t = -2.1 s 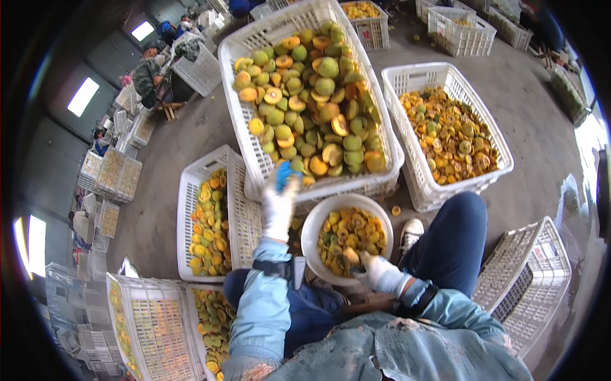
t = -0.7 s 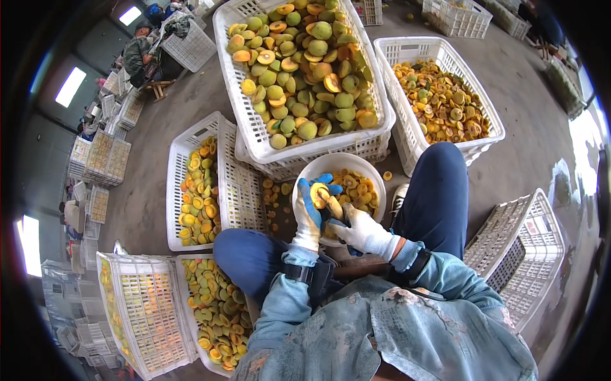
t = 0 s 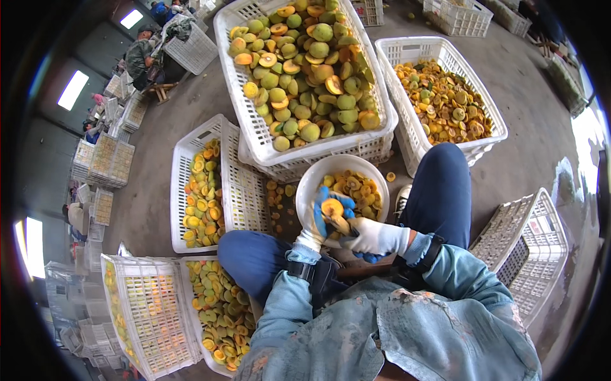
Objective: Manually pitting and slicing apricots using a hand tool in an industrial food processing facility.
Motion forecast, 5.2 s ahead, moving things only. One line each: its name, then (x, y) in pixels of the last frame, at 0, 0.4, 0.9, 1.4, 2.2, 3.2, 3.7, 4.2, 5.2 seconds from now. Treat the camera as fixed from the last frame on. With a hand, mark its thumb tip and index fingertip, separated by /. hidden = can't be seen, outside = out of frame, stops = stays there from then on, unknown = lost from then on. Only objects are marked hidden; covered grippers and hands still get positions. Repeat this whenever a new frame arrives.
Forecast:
wooden-handled pitting tool: (341, 224) (341, 224) (338, 221) (362, 218) (348, 204) (330, 210) (333, 214) (333, 215) (334, 223)
orange apricot half: (331, 208) (328, 211) (324, 201) (211, 198) hidden hidden hidden hidden hidden
green-skinned yellow apricot half: hidden hidden hidden hidden (292, 133) (314, 201) (320, 201) (314, 204) (322, 203)
left hand: (321, 186)/(347, 201) (313, 181)/(343, 201) (297, 188)/(326, 186) (194, 192)/(208, 183) (278, 131)/(285, 121) (284, 188)/(321, 182) (289, 190)/(326, 182) (284, 188)/(325, 187) (297, 182)/(331, 189)
right hand: (343, 243)/(335, 241) (350, 233)/(343, 239) (336, 236)/(334, 237) (358, 226)/(364, 220) (344, 219)/(344, 216) (329, 233)/(340, 219) (325, 234)/(331, 228) (330, 240)/(330, 228) (331, 248)/(330, 245)

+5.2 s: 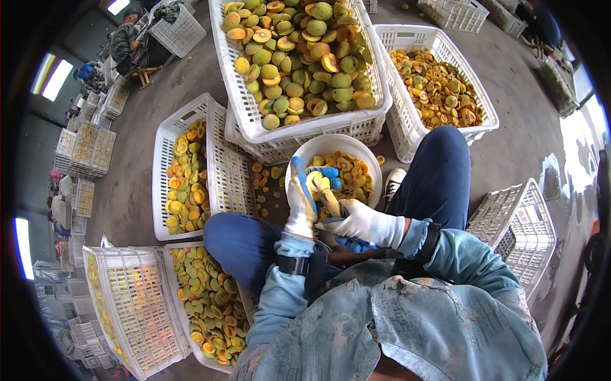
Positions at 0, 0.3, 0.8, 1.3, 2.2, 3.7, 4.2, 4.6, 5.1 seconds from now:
wooden-handled pitting tool: (330, 203) (333, 202) (330, 204) (331, 209) (336, 209) (345, 191) (353, 182) (349, 189) (331, 193)
small pale yellow-green apricot half: hidden hidden hidden hidden hidden hidden (285, 145) (305, 175) (314, 179)
left hand: (291, 159)/(325, 168) (298, 161)/(328, 170) (286, 167)/(327, 170) (294, 160)/(334, 171) (310, 158)/(338, 170) (329, 116)/(316, 104) (268, 141)/(284, 126) (289, 158)/(312, 157) (288, 165)/(319, 161)
right hand: (328, 228)/(326, 226) (348, 237)/(334, 231) (328, 233)/(328, 225) (329, 240)/(325, 238) (336, 229)/(339, 229) (340, 206)/(349, 199) (345, 197)/(349, 189) (341, 206)/(345, 193) (327, 212)/(341, 194)

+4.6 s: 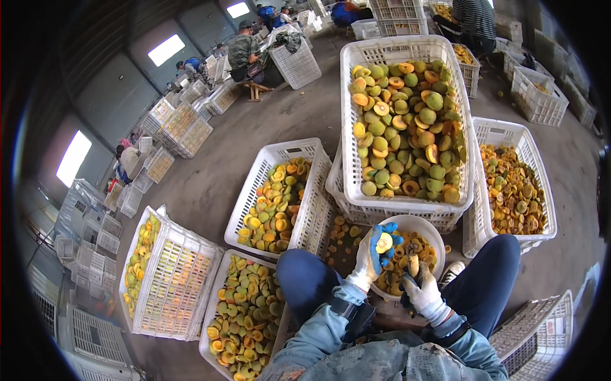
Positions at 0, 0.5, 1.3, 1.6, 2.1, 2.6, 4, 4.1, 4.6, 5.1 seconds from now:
wooden-handled pitting tool: (414, 266) (399, 264) (405, 265) (399, 271) (396, 276) (397, 266) (408, 267) (407, 268) (409, 265) (401, 259)
small pale yellow-green apricot half: (384, 243) (390, 248) (398, 248) (394, 255) (393, 257) (303, 216) hidden hidden hidden hidden
yellow apricot half: hidden hidden hidden hidden hidden hidden hidden hidden (439, 187) (393, 241)
left hand: (377, 225)/(394, 230) (373, 230)/(399, 235) (384, 234)/(405, 234) (394, 233)/(406, 248) (382, 233)/(402, 249) (284, 211)/(301, 202) (439, 190)/(431, 180) (449, 196)/(440, 182) (442, 187)/(439, 178) (380, 225)/(401, 228)
right hand: (404, 278)/(410, 268) (390, 279)/(406, 268) (401, 279)/(404, 284) (394, 286)/(398, 289) (392, 290)/(388, 290) (394, 283)/(394, 280) (404, 277)/(411, 272) (402, 278)/(409, 271) (405, 277)/(411, 270) (396, 275)/(406, 262)

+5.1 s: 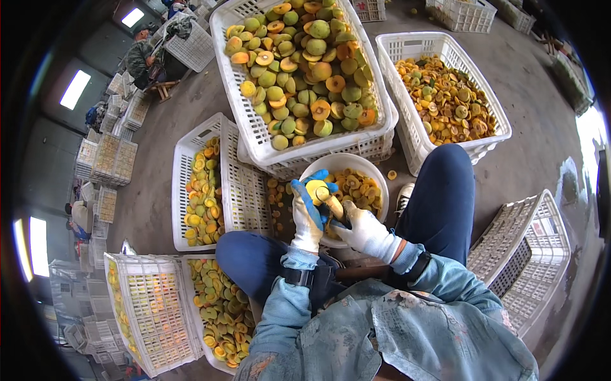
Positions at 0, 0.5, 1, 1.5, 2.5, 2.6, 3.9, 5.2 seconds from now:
wooden-handled pitting tool: (335, 207) (338, 212) (341, 217) (347, 214) (349, 207) (347, 209) (343, 218) (343, 215)
yellow apricot half: (317, 191) (327, 194) (329, 202) (258, 194) hidden hidden hidden hidden
orange apricot half: hidden hidden hidden hidden (301, 158) (304, 164) (333, 200) (304, 201)
left hand: (294, 181)/(322, 174) (304, 185)/(331, 177) (309, 180)/(340, 194) (234, 197)/(259, 176) (285, 146)/(306, 139) (285, 152)/(311, 144) (304, 178)/(337, 187) (276, 194)/(296, 187)
right hand: (335, 226)/(343, 208) (334, 233)/(334, 229) (339, 233)/(341, 236) (344, 228)/(349, 236) (341, 228)/(339, 219) (340, 227)/(340, 215) (344, 238)/(339, 236) (343, 229)/(344, 234)

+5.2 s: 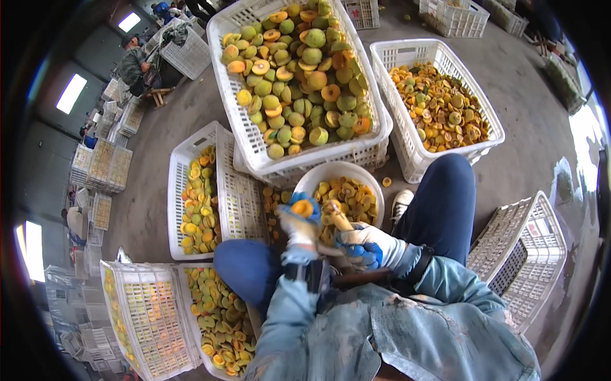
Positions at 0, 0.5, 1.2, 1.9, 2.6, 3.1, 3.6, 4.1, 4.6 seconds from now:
wooden-handled pitting tool: (341, 222) (343, 221) (339, 224) (339, 203) (340, 210) (339, 208) (338, 213) (330, 233) (338, 227)
yellow apricot half: hidden hidden hidden (325, 187) (329, 191) (327, 188) (330, 191) (332, 216) (224, 189)
left hand: (274, 202)/(293, 195) (271, 133)/(260, 124) (283, 128)/(272, 118) (305, 175)/(329, 174) (314, 180)/(331, 180) (313, 187)/(325, 175) (316, 175)/(332, 178) (342, 192)/(337, 208) (204, 193)/(226, 172)
right hand: (341, 235)/(342, 241) (344, 236)/(353, 226) (338, 237)/(346, 228) (335, 221)/(346, 207) (336, 231)/(340, 221) (336, 229)/(340, 231) (333, 237)/(335, 233) (327, 250)/(320, 246) (340, 237)/(334, 246)

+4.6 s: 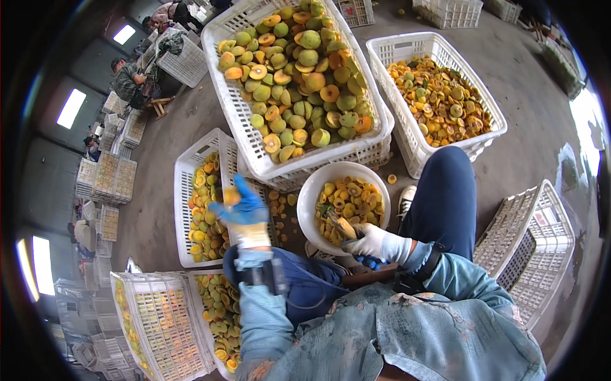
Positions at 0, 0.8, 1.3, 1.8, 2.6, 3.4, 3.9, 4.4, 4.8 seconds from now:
wooden-handled pitting tool: (345, 228) (350, 222) (346, 212) (348, 221) (343, 216) (354, 239) (356, 249) (350, 225) (373, 230)
yellow-green apricot half: hidden (315, 137) (326, 196) (337, 212) (330, 205) (343, 217) (346, 237) (248, 199) hidden
left hand: (210, 201)/(231, 179) (323, 140)/(312, 128) (297, 175)/(335, 183) (321, 188)/(339, 201) (313, 185)/(337, 186) (356, 210)/(357, 217) (362, 218)/(361, 228) (234, 200)/(248, 187) (296, 131)/(294, 122)
right hand: (347, 238)/(342, 247) (345, 239)/(347, 230) (348, 231)/(356, 207) (365, 231)/(366, 219) (355, 234)/(360, 218) (358, 256)/(359, 257) (363, 254)/(363, 257) (360, 241)/(365, 230) (372, 235)/(375, 227)

